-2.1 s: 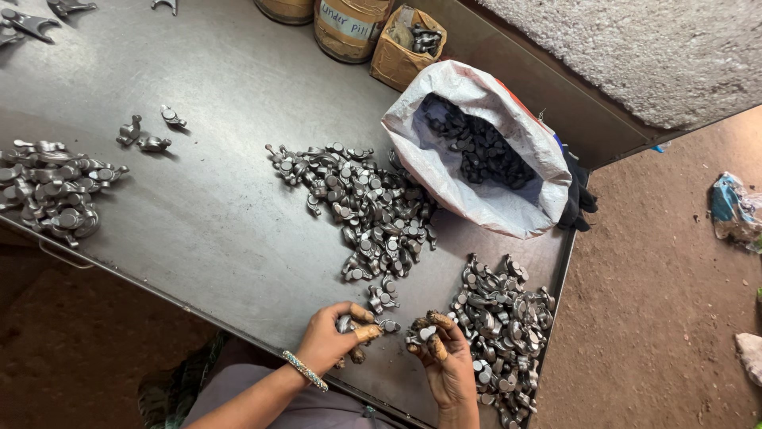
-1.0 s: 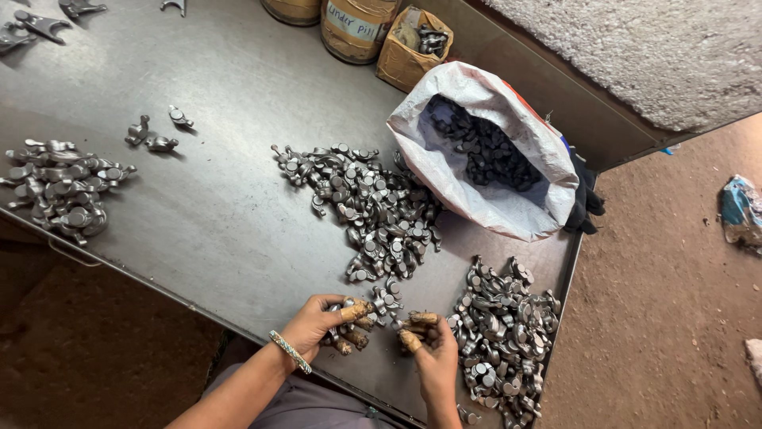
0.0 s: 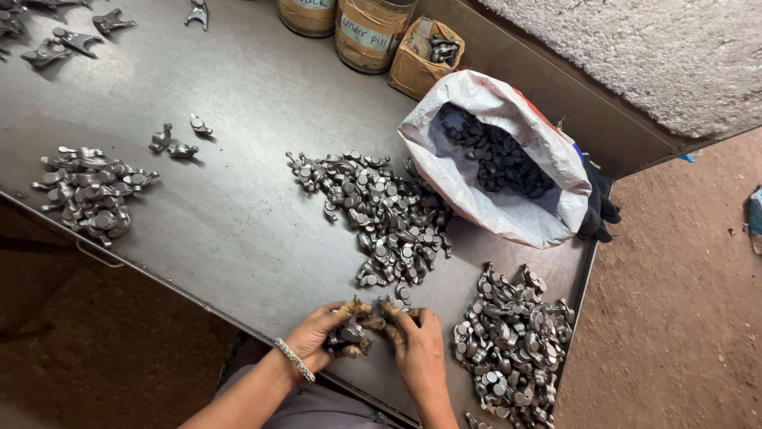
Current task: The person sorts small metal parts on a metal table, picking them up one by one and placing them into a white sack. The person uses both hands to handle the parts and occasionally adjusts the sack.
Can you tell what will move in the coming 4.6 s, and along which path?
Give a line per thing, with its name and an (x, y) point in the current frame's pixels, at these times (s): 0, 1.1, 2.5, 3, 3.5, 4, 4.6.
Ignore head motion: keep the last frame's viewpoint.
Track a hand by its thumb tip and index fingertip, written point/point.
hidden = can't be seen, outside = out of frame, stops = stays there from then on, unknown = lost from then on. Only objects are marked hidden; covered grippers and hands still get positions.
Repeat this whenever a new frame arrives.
small metal rocker arm: hidden (387, 326) (433, 328) (418, 329) (552, 331) (557, 324) hidden
small metal rocker arm: hidden hidden (377, 282) (375, 281) (384, 283) (375, 277) (397, 326)
left hand: (361, 293)/(378, 294) (498, 244)/(495, 214) (416, 338)/(419, 299) (423, 336)/(419, 313) (390, 297)/(390, 272) (382, 281)/(378, 262) (404, 334)/(408, 301)
right hand: (392, 332)/(393, 311) (462, 327)/(473, 315) (446, 330)/(450, 319) (438, 335)/(439, 323) (549, 333)/(561, 329) (545, 318)/(563, 316) (417, 334)/(420, 320)

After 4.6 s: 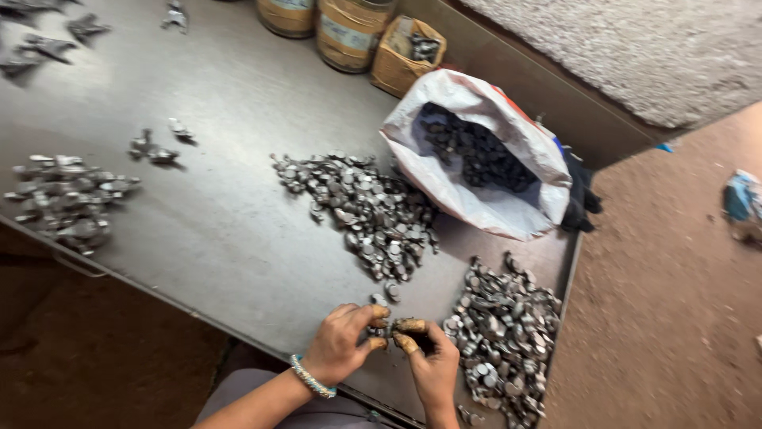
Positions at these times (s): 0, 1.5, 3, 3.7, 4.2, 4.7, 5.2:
small metal rocker arm: (381, 330) (435, 332) hidden hidden hidden hidden hidden
small metal rocker arm: (379, 300) (376, 325) (367, 323) (384, 330) (395, 333) (400, 335) (526, 341)
left hand: (387, 338)/(390, 305) (379, 342)/(388, 289) (374, 294)/(367, 291) (386, 307)/(375, 302) (386, 318)/(380, 312) (391, 331)/(388, 320) (370, 286)/(386, 238)
right hand: (402, 336)/(405, 323) (445, 344)/(441, 318) (472, 331)/(477, 321) (388, 346)/(404, 323) (401, 343)/(409, 324) (408, 345)/(418, 327) (519, 340)/(538, 337)

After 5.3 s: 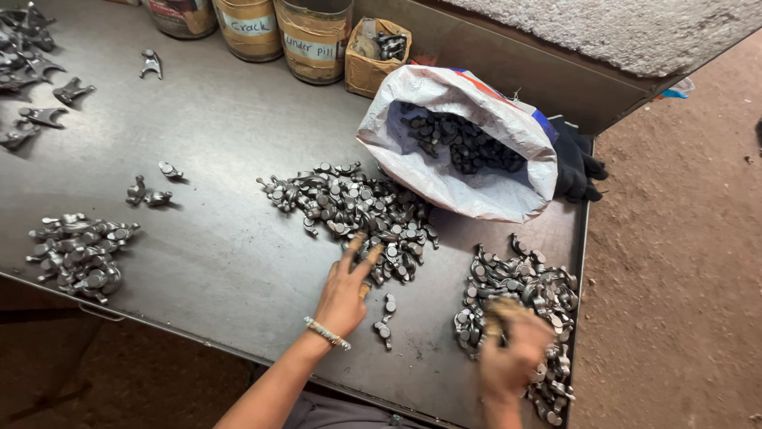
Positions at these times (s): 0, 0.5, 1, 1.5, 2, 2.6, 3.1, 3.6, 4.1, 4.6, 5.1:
small metal rocker arm: (389, 305) (398, 313) (430, 337) (431, 338) (417, 352) hidden hidden hidden hidden hidden hidden
small metal rocker arm: (382, 332) (382, 332) (382, 332) (382, 332) (392, 333) (403, 330) (408, 332) (404, 335) hidden hidden hidden
small metal rocker arm: hidden hidden (367, 307) (368, 307) (365, 302) (365, 302) (365, 302) (364, 307) (396, 312) stops
left hand: (367, 283)/(386, 233) (362, 285)/(381, 253) (370, 317)/(374, 285) (371, 315)/(374, 287) (408, 330)/(407, 316) (392, 314)/(397, 311) (358, 290)/(376, 306) (371, 309)/(367, 289) (405, 327)/(396, 321) (403, 323)/(404, 328) (379, 286)/(364, 245)
right hand: (494, 313)/(498, 304) (405, 328)/(405, 304) (443, 339)/(430, 315) (437, 335)/(429, 316) (428, 341)/(419, 320) (416, 343)/(421, 325) (402, 329)/(402, 318) (399, 330)/(401, 320) (432, 334)/(434, 320) (427, 343)/(425, 334) (462, 307)/(474, 295)

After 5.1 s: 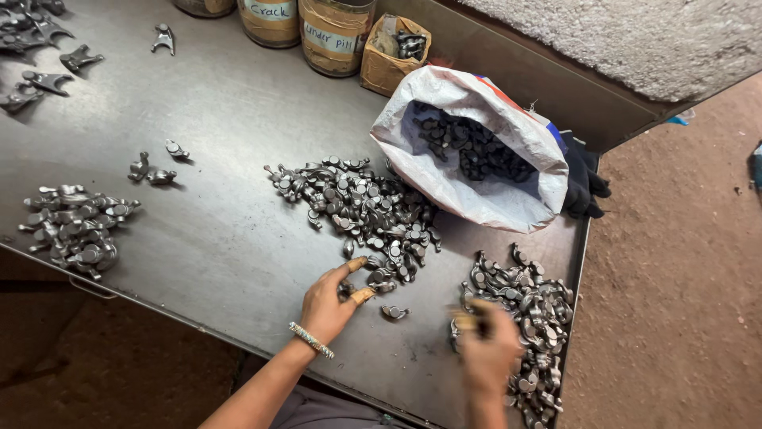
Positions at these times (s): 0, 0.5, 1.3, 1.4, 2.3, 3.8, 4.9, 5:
small metal rocker arm: (394, 312) (418, 322) (428, 345) (428, 342) (401, 336) hidden hidden hidden
small metal rocker arm: hidden hidden (371, 286) (371, 286) (371, 286) (372, 284) (359, 316) (359, 317)
small metal rocker arm: (381, 284) (380, 283) (392, 303) (392, 303) (392, 303) (392, 306) (390, 314) (391, 314)
left hand: (381, 286)/(368, 244) (382, 284)/(378, 248) (389, 323)/(384, 308) (397, 330)/(387, 315) (399, 324)/(394, 324) (385, 299)/(376, 268) (383, 316)/(382, 295) (384, 318)/(380, 295)
right hand: (459, 313)/(471, 302) (423, 322)/(426, 305) (438, 351)/(441, 325) (437, 352)/(441, 325) (413, 351)/(424, 333) (394, 333)/(403, 309) (391, 330)/(407, 309) (401, 328)/(412, 313)

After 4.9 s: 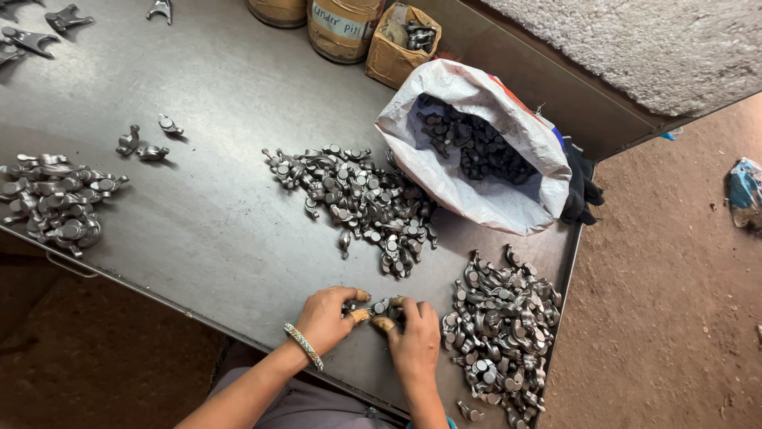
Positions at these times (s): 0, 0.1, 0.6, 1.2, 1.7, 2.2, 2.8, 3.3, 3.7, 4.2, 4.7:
small metal rocker arm: (352, 306) (352, 308) (376, 322) (374, 321) (385, 324) (400, 325) (431, 339) (506, 325) (508, 327) hidden hidden
small metal rocker arm: (382, 306) (384, 307) (432, 342) (436, 330) (534, 305) hidden hidden hidden hidden hidden hidden
small metal rocker arm: hidden hidden hidden hidden hidden hidden (391, 305) (388, 304) (388, 304) (391, 301) (407, 339)
left hand: (377, 307)/(377, 286) (378, 309)/(374, 287) (397, 330)/(393, 306) (397, 323)/(388, 303) (399, 278)/(394, 231) (413, 266)/(413, 237) (406, 306)/(405, 283) (379, 310)/(376, 283) (374, 305)/(369, 277) (381, 310)/(376, 284) (402, 318)/(400, 306)
right hand: (381, 322)/(398, 302) (392, 321)/(404, 307) (443, 337)/(442, 319) (445, 336)/(449, 321) (519, 313)/(535, 305) (389, 331)/(405, 314) (437, 333)/(431, 318) (494, 331)/(507, 319) (498, 325)/(509, 313) (402, 316)/(416, 294) (402, 344)/(419, 315)

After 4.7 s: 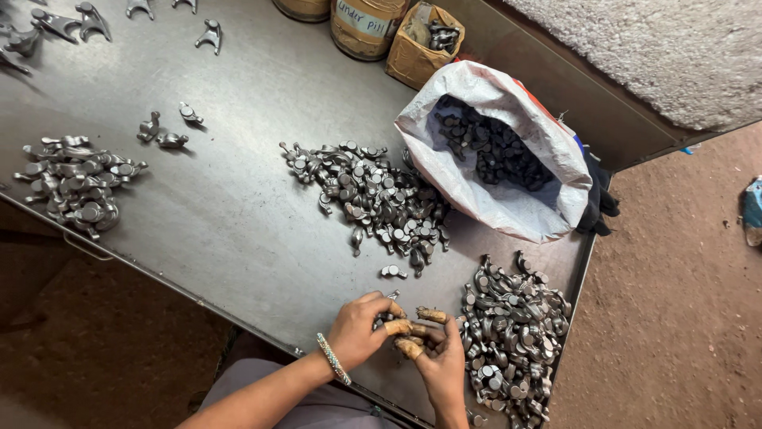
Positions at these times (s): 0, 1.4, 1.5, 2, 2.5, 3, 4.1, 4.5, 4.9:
small metal rocker arm: (411, 337) (535, 352) hidden hidden hidden hidden hidden hidden hidden
small metal rocker arm: (392, 273) (394, 272) (394, 271) (398, 289) (402, 300) (415, 334) hidden hidden hidden
small metal rocker arm: hidden (393, 306) (393, 306) (393, 306) (393, 306) (393, 306) (393, 306) (408, 310) (416, 326)
left hand: (408, 317)/(407, 305) (396, 277)/(387, 254) (399, 274)/(389, 256) (393, 280)/(377, 275) (393, 285)/(388, 283) (410, 315)/(403, 324) (355, 216)/(363, 194) (375, 272)/(386, 257) (415, 344)/(399, 317)
right hand: (405, 343)/(423, 315) (524, 341)/(543, 339) (507, 336)/(523, 333) (409, 314)/(423, 294) (414, 307)/(422, 297) (419, 333)/(422, 325) (408, 331)/(409, 303) (412, 317)/(417, 299) (424, 333)/(426, 316)

